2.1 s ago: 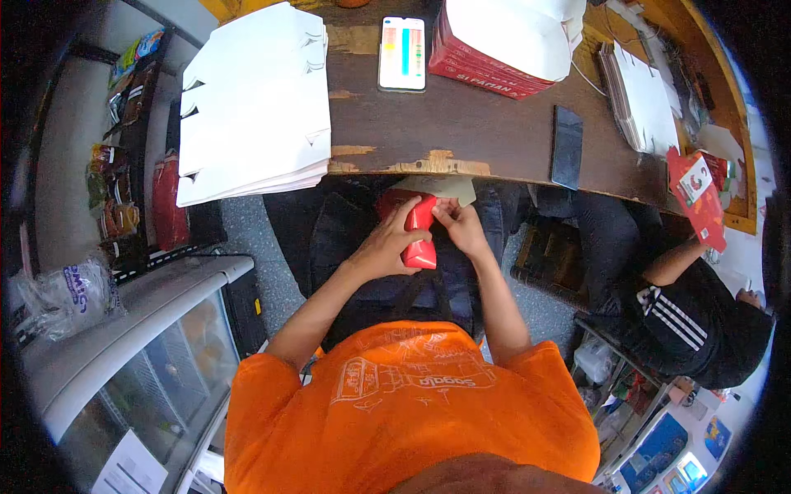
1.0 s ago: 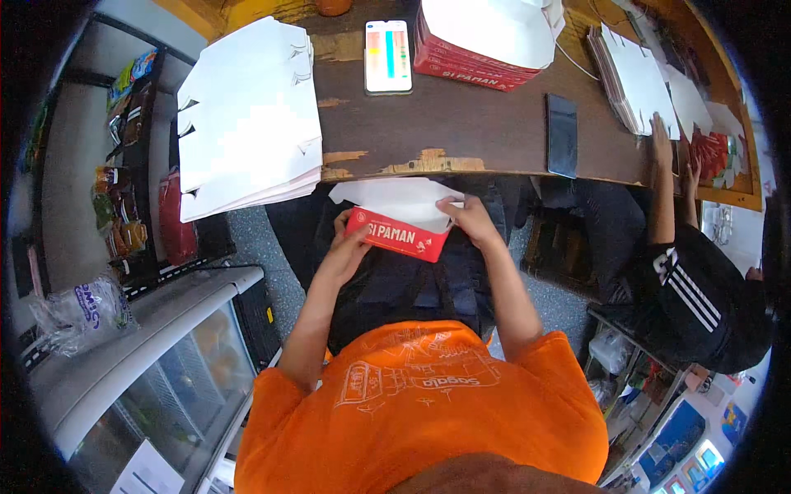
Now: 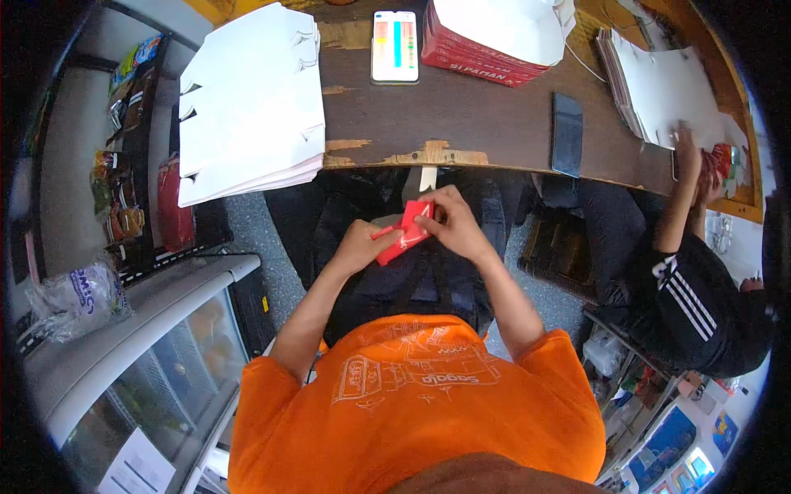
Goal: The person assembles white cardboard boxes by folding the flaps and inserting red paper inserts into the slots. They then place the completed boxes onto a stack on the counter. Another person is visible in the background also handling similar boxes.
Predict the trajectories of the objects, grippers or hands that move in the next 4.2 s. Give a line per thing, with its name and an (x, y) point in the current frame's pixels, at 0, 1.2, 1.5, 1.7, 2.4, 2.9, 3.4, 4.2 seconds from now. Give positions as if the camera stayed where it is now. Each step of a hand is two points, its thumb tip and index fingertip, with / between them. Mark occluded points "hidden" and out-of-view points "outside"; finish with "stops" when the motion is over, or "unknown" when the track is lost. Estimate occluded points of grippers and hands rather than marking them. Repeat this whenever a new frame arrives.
red and white cardboard food box: (408, 227) (414, 237) (411, 226) (413, 232) (418, 247) (422, 248) (418, 252) (414, 250)
left hand: (398, 235)/(382, 252) (379, 214)/(383, 212) (381, 221)/(384, 219) (380, 230)/(370, 218) (403, 255)/(394, 217) (378, 250)/(376, 219) (385, 241)/(377, 252) (370, 224)/(371, 236)
right hand: (419, 224)/(417, 204) (460, 237)/(449, 214) (447, 229)/(442, 202) (444, 238)/(441, 210) (450, 240)/(444, 226) (465, 230)/(474, 202) (457, 231)/(443, 239) (466, 221)/(454, 245)

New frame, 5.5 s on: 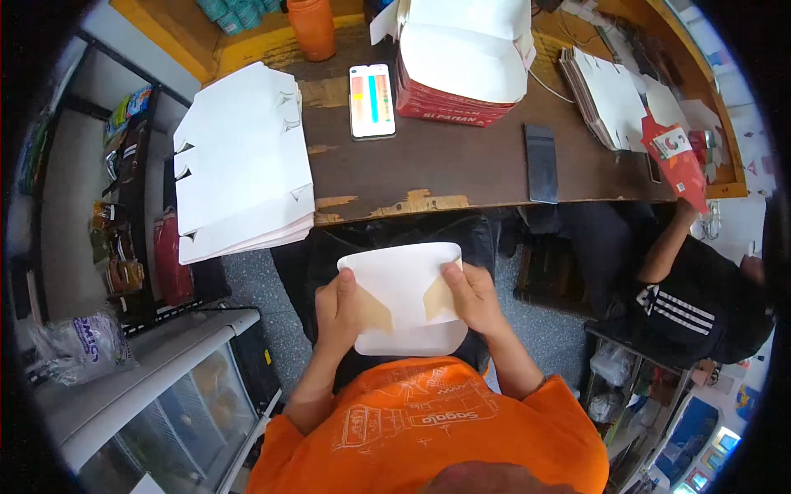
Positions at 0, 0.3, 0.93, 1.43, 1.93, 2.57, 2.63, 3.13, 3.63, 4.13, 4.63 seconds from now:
red and white cardboard food box: (403, 299) (404, 302) (411, 303) (414, 316) (386, 276) (548, 236) (562, 229) (581, 187) (499, 52) (494, 54) (485, 46)
stack of nested red and white boxes: (459, 86) (459, 86) (459, 86) (459, 86) (459, 86) (459, 86) (459, 86) (456, 76) (473, 118) (503, 106) (496, 113)
left hand: (350, 272)/(361, 294) (361, 275)/(363, 292) (367, 273)/(368, 251) (368, 278)/(372, 279) (308, 224)/(311, 212) (429, 94)/(418, 66) (451, 101)/(449, 67) (436, 119)/(443, 113) (428, 115)/(431, 95) (487, 153)/(471, 135) (486, 133)/(469, 114)
right hand: (448, 265)/(432, 282) (451, 267)/(437, 281) (441, 272)/(434, 258) (441, 270)/(431, 268) (430, 333)/(428, 257) (521, 308)/(569, 237) (528, 308)/(578, 238) (556, 288)/(631, 229) (502, 141)/(539, 75) (482, 146)/(528, 106) (500, 154)/(497, 137)

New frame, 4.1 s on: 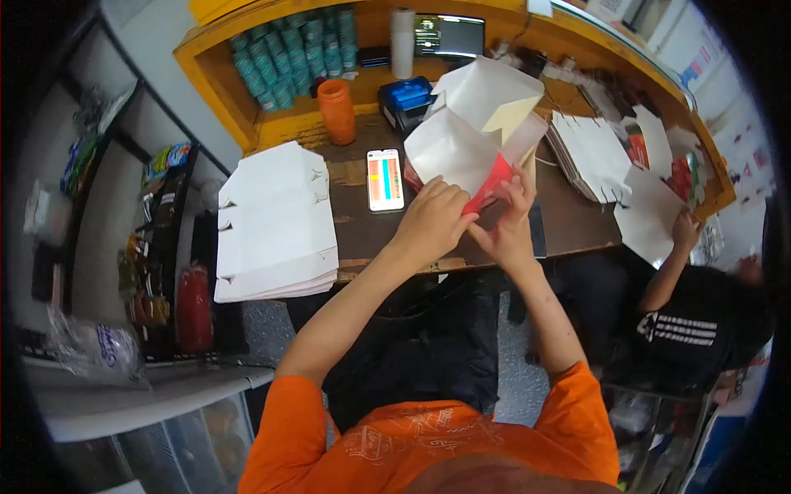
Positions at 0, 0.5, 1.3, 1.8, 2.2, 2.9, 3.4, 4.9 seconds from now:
red and white cardboard food box: (276, 220) (276, 220) (276, 220) (276, 220) (276, 220) (276, 220) (277, 221) (341, 350)
stack of nested red and white boxes: (484, 179) (479, 186) (480, 193) (480, 189) (476, 175) (465, 190) (456, 169) (456, 169)
left hand: (474, 219)/(460, 206) (471, 202)/(457, 189) (456, 205)/(486, 166) (465, 194)/(491, 163) (472, 207)/(497, 173) (360, 221)/(342, 177) (289, 278)/(293, 239) (383, 322)/(390, 337)
right hand: (471, 214)/(500, 176) (487, 219)/(483, 206) (477, 218)/(472, 207) (483, 217)/(474, 202) (487, 218)/(482, 200) (463, 225)/(489, 189) (474, 209)/(513, 176) (409, 352)/(395, 337)

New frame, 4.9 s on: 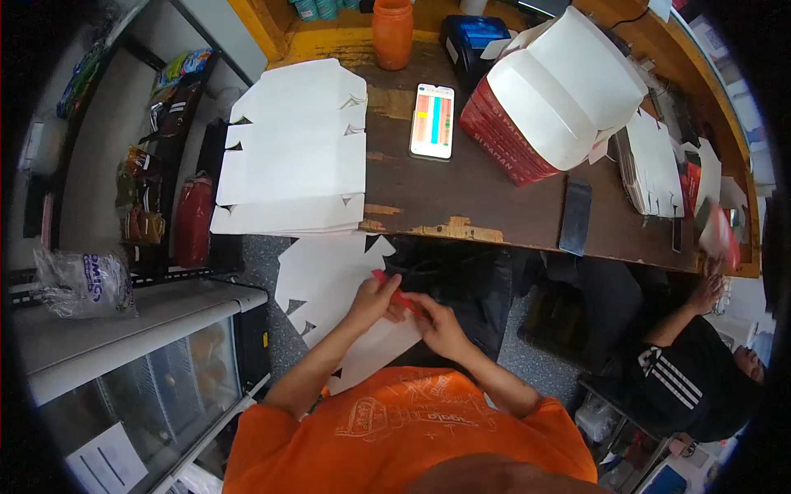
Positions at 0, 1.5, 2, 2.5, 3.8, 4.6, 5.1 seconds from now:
red and white cardboard food box: (346, 303) (366, 298) (366, 301) (366, 296) (386, 289) (390, 269) (425, 266)
left hand: (397, 277)/(400, 294) (416, 286)/(419, 288) (422, 302)/(419, 291) (414, 296)/(415, 288) (387, 350)/(410, 313) (407, 278)/(399, 260) (448, 297)/(432, 255)
right hand: (418, 317)/(407, 297) (434, 308)/(433, 291) (425, 296)/(426, 285) (422, 296)/(431, 299) (459, 270)/(451, 273) (438, 279)/(440, 273) (448, 267)/(445, 261)

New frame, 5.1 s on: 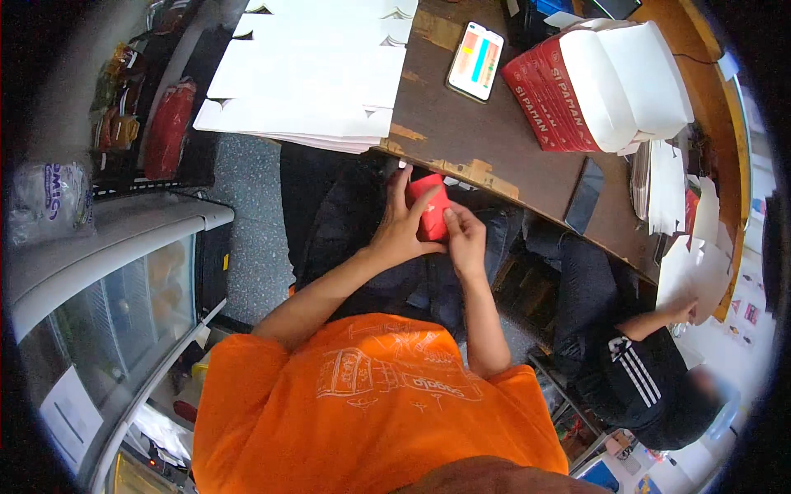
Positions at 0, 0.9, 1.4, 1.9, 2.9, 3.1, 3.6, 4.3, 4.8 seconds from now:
red and white cardboard food box: (425, 204) (435, 229) (436, 241) (432, 223) (410, 242) (413, 240) (407, 233) stops
left hand: (442, 241)/(438, 193) (424, 277)/(443, 240) (425, 287)/(410, 225) (416, 301)/(412, 280) (401, 253)/(382, 252) (404, 255)/(385, 252) (406, 239)/(407, 235) (397, 251)/(403, 242) (407, 250)/(416, 237)
right hand: (448, 210)/(444, 203) (453, 217)/(450, 211) (469, 228)/(467, 226) (479, 243)/(485, 235) (429, 253)/(423, 235) (427, 245)/(427, 224) (431, 238)/(434, 219) (427, 246)/(426, 234) (427, 242)/(425, 235)

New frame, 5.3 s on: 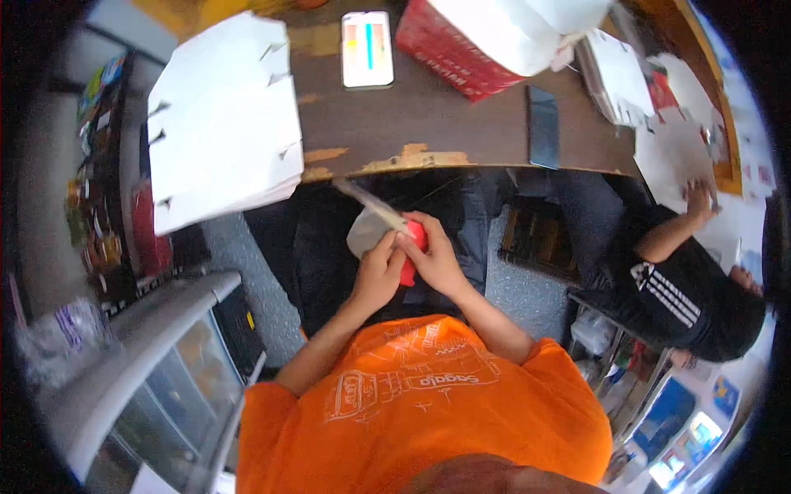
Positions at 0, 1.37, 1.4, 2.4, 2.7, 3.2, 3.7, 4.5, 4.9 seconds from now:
red and white cardboard food box: (391, 232) (378, 227) (379, 225) (391, 250) (374, 266) (393, 263) (400, 261) (409, 260) (404, 255)
left hand: (401, 246)/(403, 232) (360, 227)/(353, 214) (359, 224)/(352, 213) (354, 247)/(346, 214) (321, 235)/(325, 227) (347, 235)/(349, 236) (351, 236)/(353, 239) (365, 246)/(364, 251) (350, 238)/(353, 240)
right hand: (404, 239)/(406, 217) (407, 236)/(404, 233) (407, 234)/(405, 232) (428, 224)/(414, 207) (416, 258)/(404, 254) (425, 233)/(418, 233) (438, 247)/(438, 242) (449, 236)/(447, 231) (462, 243)/(454, 237)

